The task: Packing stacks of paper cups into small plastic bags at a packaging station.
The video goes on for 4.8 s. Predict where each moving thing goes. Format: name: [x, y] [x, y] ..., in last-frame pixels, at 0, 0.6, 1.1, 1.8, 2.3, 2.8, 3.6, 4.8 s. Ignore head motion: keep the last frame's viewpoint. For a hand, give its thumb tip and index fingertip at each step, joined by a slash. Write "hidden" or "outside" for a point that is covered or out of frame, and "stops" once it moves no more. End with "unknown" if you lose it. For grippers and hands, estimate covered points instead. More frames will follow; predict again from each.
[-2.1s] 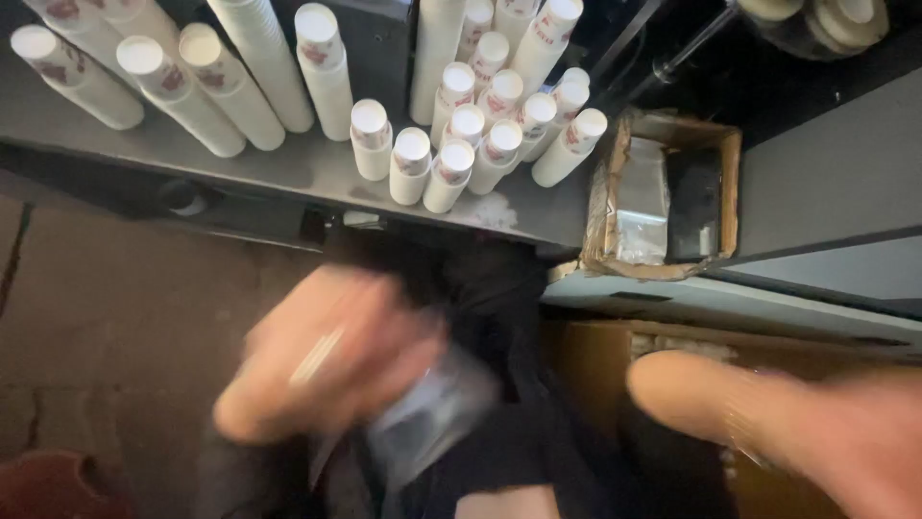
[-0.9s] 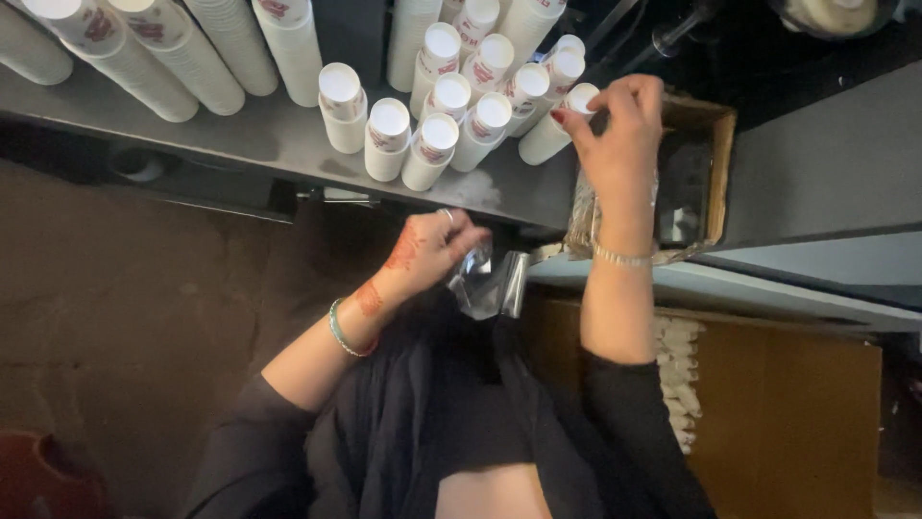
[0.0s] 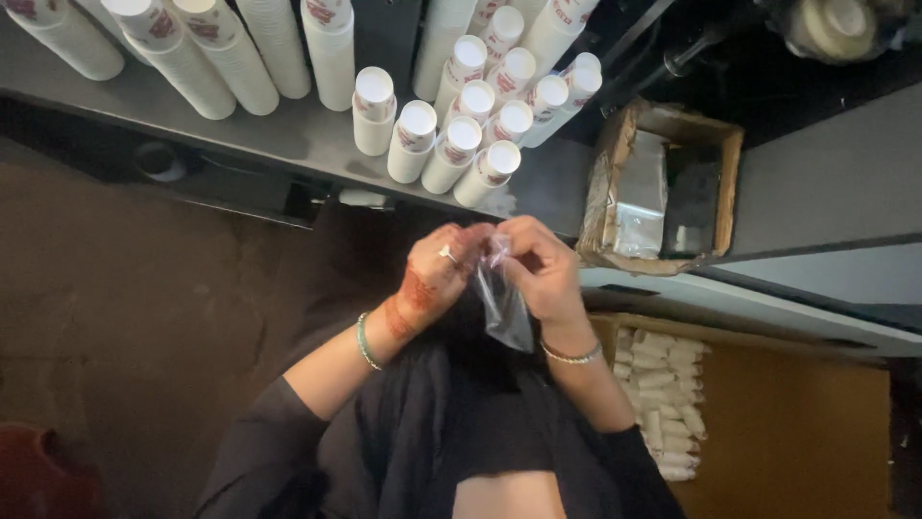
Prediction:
clear plastic bag: [501, 296] [498, 276] [493, 220] [513, 294] [645, 351] hidden hidden hidden
short stack of paper cups: [486, 174] [486, 174] [488, 195] [513, 297] [648, 353] hidden hidden hidden
clear plastic bag: hidden hidden hidden hidden hidden [652, 157] [553, 252] [497, 281]
left hand: [475, 249]/[486, 227] [503, 285]/[489, 283] [457, 193]/[462, 196] [509, 270]/[521, 246] [538, 289]/[552, 282] [554, 350]/[591, 342] [536, 228]/[537, 206] [477, 243]/[485, 226]
right hand: [496, 269]/[502, 260] [492, 237]/[496, 241] [506, 173]/[507, 174] [534, 240]/[538, 229] [630, 324]/[643, 325] [636, 185]/[629, 171] [575, 256]/[576, 252] [509, 258]/[509, 258]

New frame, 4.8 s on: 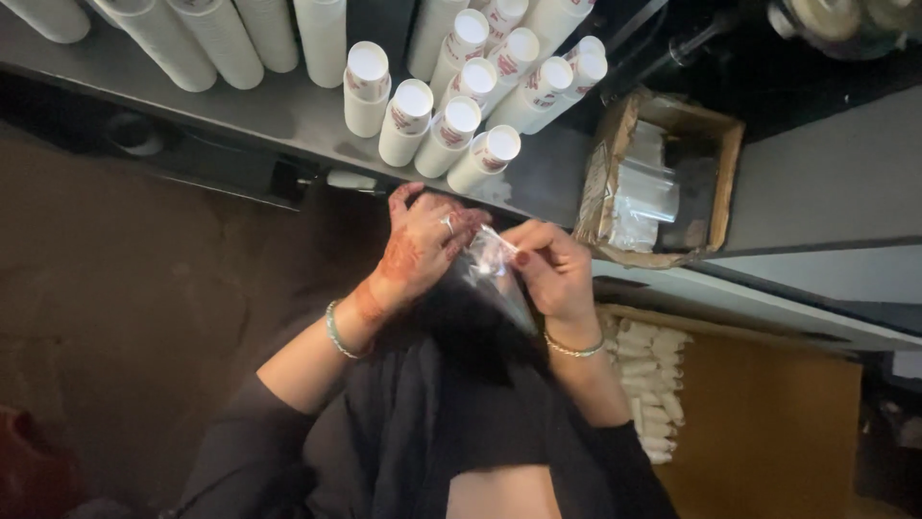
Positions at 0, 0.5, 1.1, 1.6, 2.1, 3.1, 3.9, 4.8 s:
clear plastic bag: [497, 274] [499, 314] [528, 179] [504, 304] [596, 303] hidden hidden hidden
short stack of paper cups: [484, 159] [484, 159] [483, 200] [504, 304] [599, 304] hidden hidden hidden
clear plastic bag: hidden hidden hidden hidden hidden [694, 123] [488, 285] [485, 268]
short stack of paper cups: [530, 97] [530, 97] [530, 97] [530, 97] [530, 97] [530, 97] [526, 109] [483, 163]
left hand: [477, 234]/[486, 216] [493, 279]/[480, 275] [448, 200]/[448, 198] [498, 223]/[503, 212] [559, 303]/[570, 292] outside/[527, 514] [496, 256]/[477, 260] [403, 201]/[419, 193]
right hand: [511, 250]/[510, 250] [483, 226]/[486, 230] [488, 193]/[495, 187] [510, 246]/[506, 240] [603, 312]/[622, 309] [673, 158]/[673, 146] [547, 104]/[565, 90] [516, 258]/[530, 262]

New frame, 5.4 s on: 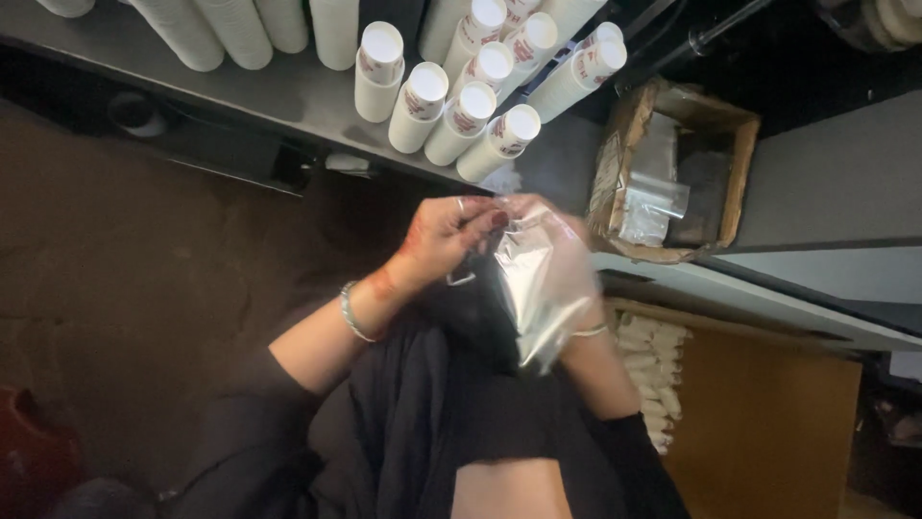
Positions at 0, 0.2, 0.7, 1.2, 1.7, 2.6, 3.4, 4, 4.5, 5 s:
clear plastic bag: [545, 288] [522, 267] [499, 241] [526, 172] [491, 292] hidden hidden hidden hidden hidden
short stack of paper cups: [498, 143] [498, 143] [498, 143] [493, 170] [491, 288] hidden hidden hidden hidden hidden
clear plastic bag: hidden hidden hidden hidden hidden hidden hidden [564, 266] [566, 322] [650, 120]
short stack of paper cups: [579, 81] [579, 81] [579, 81] [579, 81] [579, 81] [579, 81] [579, 81] [579, 81] [579, 81] [508, 139]
left hand: [496, 221]/[497, 214] [477, 200]/[483, 185] [517, 260]/[507, 254] [461, 175]/[462, 174] [495, 187]/[498, 180] [530, 258]/[525, 252] [502, 200]/[497, 194] [504, 215]/[514, 198] [517, 266]/[508, 263] [490, 147]/[495, 145]
right hand: [539, 217]/[512, 220] [522, 228]/[520, 224] [510, 205]/[514, 214] [520, 147]/[510, 141] [502, 216]/[502, 212] [631, 134]/[642, 125] [484, 258]/[490, 227] [517, 222]/[507, 216] [505, 225]/[512, 229] [528, 127]/[534, 117]

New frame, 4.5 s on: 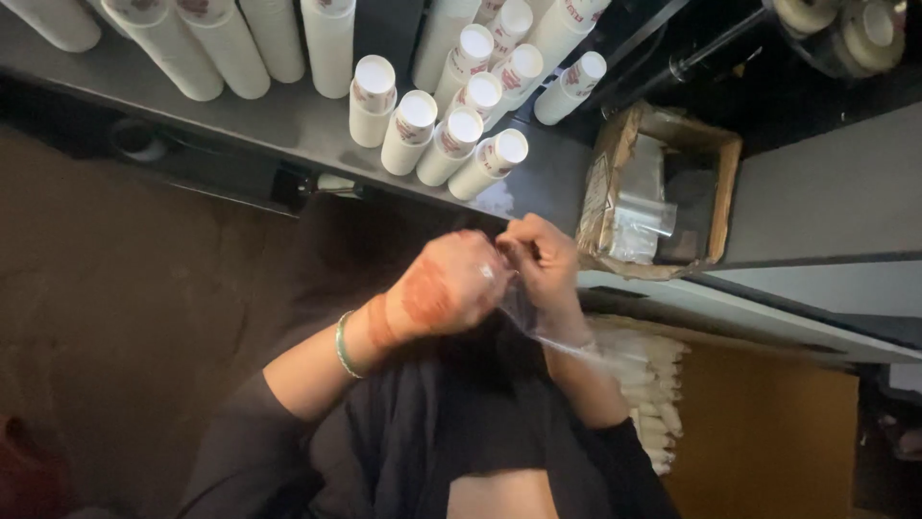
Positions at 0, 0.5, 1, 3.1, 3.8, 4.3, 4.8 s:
clear plastic bag: [555, 332] [630, 135] [466, 285] hidden hidden hidden hidden
short stack of paper cups: [488, 164] [495, 154] [475, 255] hidden hidden hidden hidden
long stack of paper cups: hidden hidden hidden hidden [531, 203] [531, 145] [536, 127]
left hand: [506, 277]/[497, 275] [477, 163]/[483, 161] [473, 189]/[472, 180] [534, 168]/[528, 166] [475, 151]/[468, 145] [498, 199]/[487, 173] [488, 175]/[478, 186]
right hand: [494, 238]/[500, 241] [513, 143]/[519, 134] [506, 185]/[506, 181] unknown

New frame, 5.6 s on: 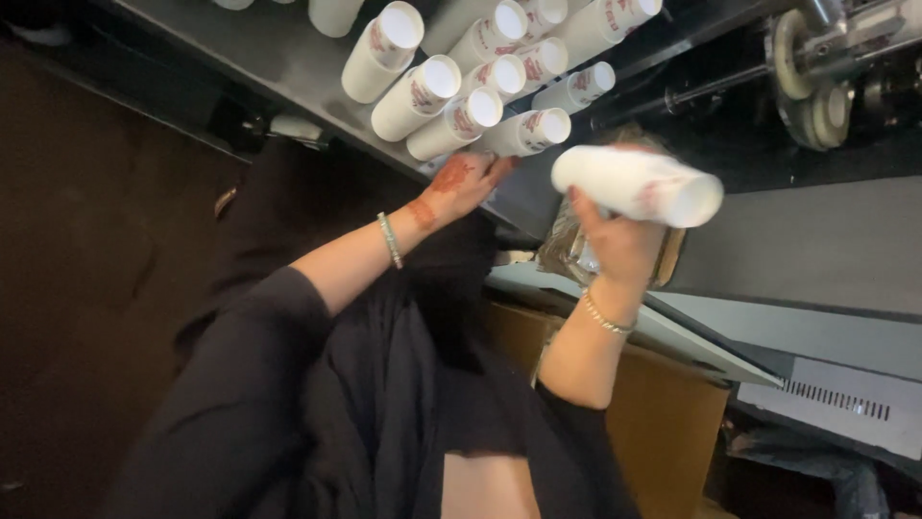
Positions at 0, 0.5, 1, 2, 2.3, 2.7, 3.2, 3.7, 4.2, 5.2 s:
long stack of paper cups: [634, 185] [505, 148] [511, 135] [549, 116] [549, 116] [549, 116] [549, 116] [549, 116] [549, 116] hidden
short stack of paper cups: [524, 134] [568, 110] [568, 110] [568, 110] [568, 110] [568, 110] [568, 110] [568, 110] [568, 110] hidden
tall stack of paper cups: [605, 24] [605, 24] [605, 24] [625, 19] [618, 51] [596, 175] [532, 152] [538, 150] [689, 97] [591, 207]
short stack of paper cups: hidden hidden hidden hidden hidden hidden hidden hidden [516, 151] [577, 144]
left hand: [509, 165]/[499, 176] [453, 176]/[448, 178] [494, 168]/[471, 189] [494, 193]/[467, 198] [491, 193]/[472, 194] [483, 196]/[474, 196] [471, 174]/[457, 182] [495, 175]/[477, 190] [492, 204]/[463, 205] [539, 232]/[529, 208]
right hand: [565, 183]/[606, 153] [466, 172]/[490, 155] [515, 163]/[542, 127] outside [615, 46]/[654, 20] [604, 181]/[628, 151] [516, 169]/[555, 128] [516, 168]/[554, 131] [639, 110]/[703, 90] [574, 234]/[604, 192]

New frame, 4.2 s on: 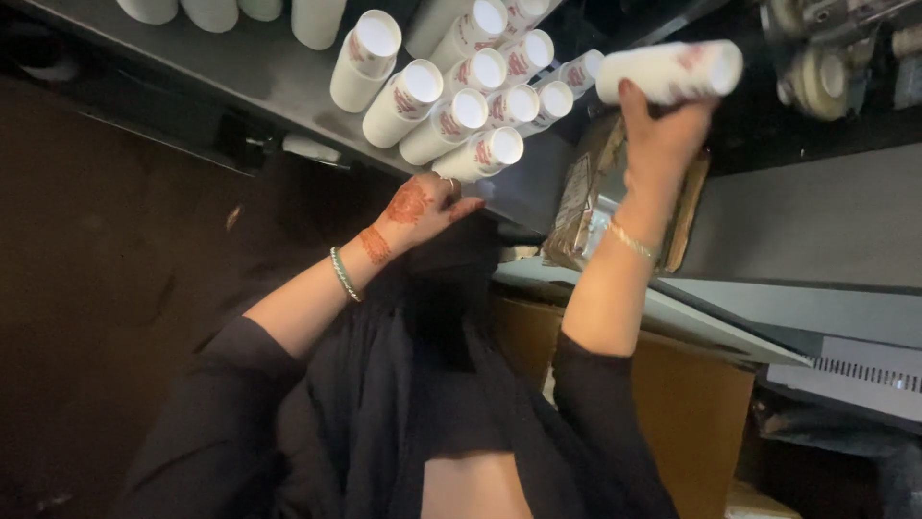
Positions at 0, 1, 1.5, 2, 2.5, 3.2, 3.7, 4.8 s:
tall stack of paper cups: [668, 72] [580, 194] [493, 151] [499, 149] [550, 139] [451, 159] [447, 157] hidden
short stack of paper cups: [480, 156] [540, 142] [540, 142] [540, 142] hidden hidden hidden hidden
tall stack of paper cups: hidden hidden hidden hidden hidden outside outside [469, 170]
left hand: [480, 203]/[452, 206] [533, 225]/[520, 201] [447, 183]/[429, 189] [468, 174]/[454, 186] [475, 149]/[461, 164] outside outside [410, 201]/[404, 197]
right hand: [619, 91]/[684, 63] [563, 225]/[590, 179] [486, 168]/[521, 125] [486, 171]/[515, 130] [517, 160]/[568, 124] [436, 175]/[462, 138] [429, 172]/[456, 138] [456, 199]/[488, 147]

